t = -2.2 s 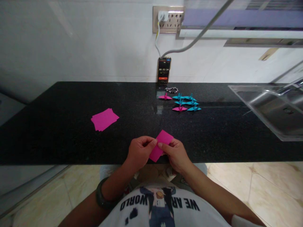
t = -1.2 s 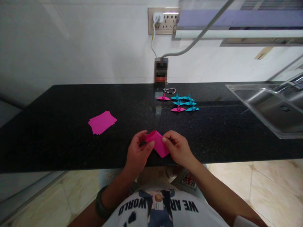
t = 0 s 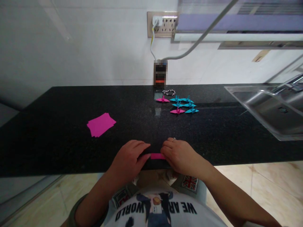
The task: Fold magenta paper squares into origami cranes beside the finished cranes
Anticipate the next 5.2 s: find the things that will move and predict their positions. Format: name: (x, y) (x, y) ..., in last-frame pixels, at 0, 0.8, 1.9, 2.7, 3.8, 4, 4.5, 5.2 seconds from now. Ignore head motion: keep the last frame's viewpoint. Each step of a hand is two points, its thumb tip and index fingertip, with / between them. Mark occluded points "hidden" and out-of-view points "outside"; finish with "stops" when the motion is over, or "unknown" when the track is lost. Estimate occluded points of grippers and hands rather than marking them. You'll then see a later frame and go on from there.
folded magenta paper: (157, 156) (155, 152) (152, 155) (151, 150) (153, 142) (152, 143) (153, 147) (154, 148)
left hand: (150, 156)/(151, 150) (147, 148)/(149, 151) (145, 143)/(147, 147) (150, 137)/(151, 141) (153, 142)/(156, 138) (154, 143)/(156, 140) (154, 144)/(157, 143) (156, 144)/(158, 144)
right hand: (164, 156)/(164, 157) (171, 149)/(170, 150) (166, 149)/(164, 149) (164, 155)/(158, 149) (159, 146)/(162, 151) (158, 146)/(161, 151) (159, 142)/(158, 144) (160, 141)/(161, 147)

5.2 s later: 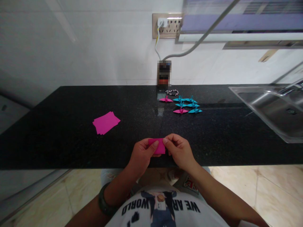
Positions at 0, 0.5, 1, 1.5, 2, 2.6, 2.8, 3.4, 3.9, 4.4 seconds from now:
folded magenta paper: (158, 146) (161, 156) (156, 149) (156, 150) (154, 148) (156, 147) (157, 151) (153, 148) stops
left hand: (160, 142)/(162, 142) (160, 150)/(161, 154) (154, 145)/(156, 148) (154, 146)/(155, 149) (150, 145)/(152, 147) (151, 145)/(153, 148) (153, 146)/(153, 149) (149, 146)/(150, 146) stops
right hand: (164, 140)/(165, 145) (164, 148)/(165, 152) (162, 146)/(164, 152) (164, 148)/(164, 153) (161, 147)/(163, 150) (161, 146)/(162, 148) (161, 148)/(162, 150) (159, 145)/(158, 147) (167, 138)/(162, 142) (157, 141)/(156, 145)

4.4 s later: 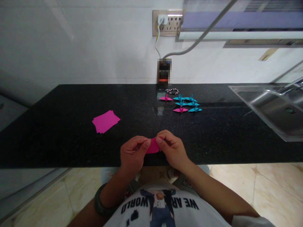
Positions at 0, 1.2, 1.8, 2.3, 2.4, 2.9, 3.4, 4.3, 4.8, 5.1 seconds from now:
folded magenta paper: (152, 146) (150, 140) (151, 143) (155, 145) (155, 145) (154, 144) (152, 141) (160, 145) stops
left hand: (149, 143)/(150, 143) (146, 136)/(145, 136) (148, 140)/(148, 140) (152, 141)/(153, 143) (153, 141)/(154, 143) (151, 139)/(151, 140) (147, 136)/(148, 137) (153, 142)/(153, 140) (153, 145)/(152, 140) (154, 146)/(153, 140)
right hand: (157, 140)/(156, 144) (157, 139)/(156, 144) (164, 138)/(162, 142) (159, 138)/(160, 145) (160, 137)/(162, 144) (158, 140)/(156, 146) (161, 140)/(159, 143) (163, 136)/(162, 142) stops

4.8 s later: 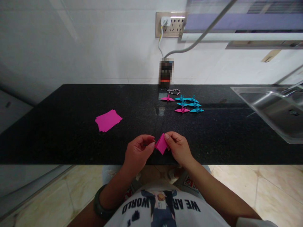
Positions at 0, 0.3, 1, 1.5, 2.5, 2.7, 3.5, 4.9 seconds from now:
folded magenta paper: (162, 144) (163, 143) (160, 144) (158, 145) (158, 146) (158, 147) (153, 146) (153, 149)
left hand: (155, 143)/(154, 139) (156, 145)/(155, 139) (158, 145)/(157, 139) (157, 140)/(156, 136) (156, 139)/(159, 139) (156, 140)/(159, 141) (155, 137)/(155, 138) (157, 137)/(155, 142)
right hand: (165, 136)/(164, 141) (166, 135)/(164, 141) (164, 135)/(162, 140) (160, 146)/(159, 138) (165, 140)/(162, 138) (165, 141)/(161, 137) (166, 151)/(157, 141) (167, 147)/(157, 143)

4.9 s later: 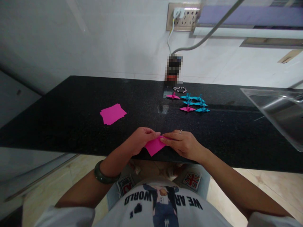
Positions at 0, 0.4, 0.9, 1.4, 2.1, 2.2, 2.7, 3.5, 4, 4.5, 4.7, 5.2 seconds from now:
folded magenta paper: (156, 145) (157, 141) (158, 141) (158, 139) (158, 139) stops
right hand: (170, 144)/(160, 140) (169, 134)/(166, 134) (165, 135)/(165, 137) (165, 133)/(165, 138) (164, 132)/(166, 140) (164, 133)/(166, 139) (163, 133)/(163, 137) (163, 129)/(165, 133) (162, 131)/(164, 133) (163, 131)/(164, 136) stops

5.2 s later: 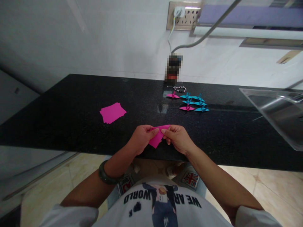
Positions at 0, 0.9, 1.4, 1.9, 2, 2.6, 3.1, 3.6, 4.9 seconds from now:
folded magenta paper: (158, 136) (158, 135) (157, 136) (156, 136) (156, 137) (157, 142) (153, 138) (165, 128) (154, 138)
left hand: (160, 129)/(159, 133) (159, 129)/(159, 132) (159, 128)/(158, 133) (158, 129)/(157, 131) (157, 130)/(156, 131) (159, 135)/(158, 137) (155, 131)/(153, 132) (150, 124)/(155, 130) (156, 131)/(157, 133)
right hand: (162, 130)/(164, 134) (162, 130)/(164, 136) (162, 130)/(164, 137) (161, 131)/(164, 137) (161, 132)/(164, 138) (160, 134)/(159, 135) (174, 122)/(171, 126) (167, 133)/(162, 131) (165, 140)/(157, 133)

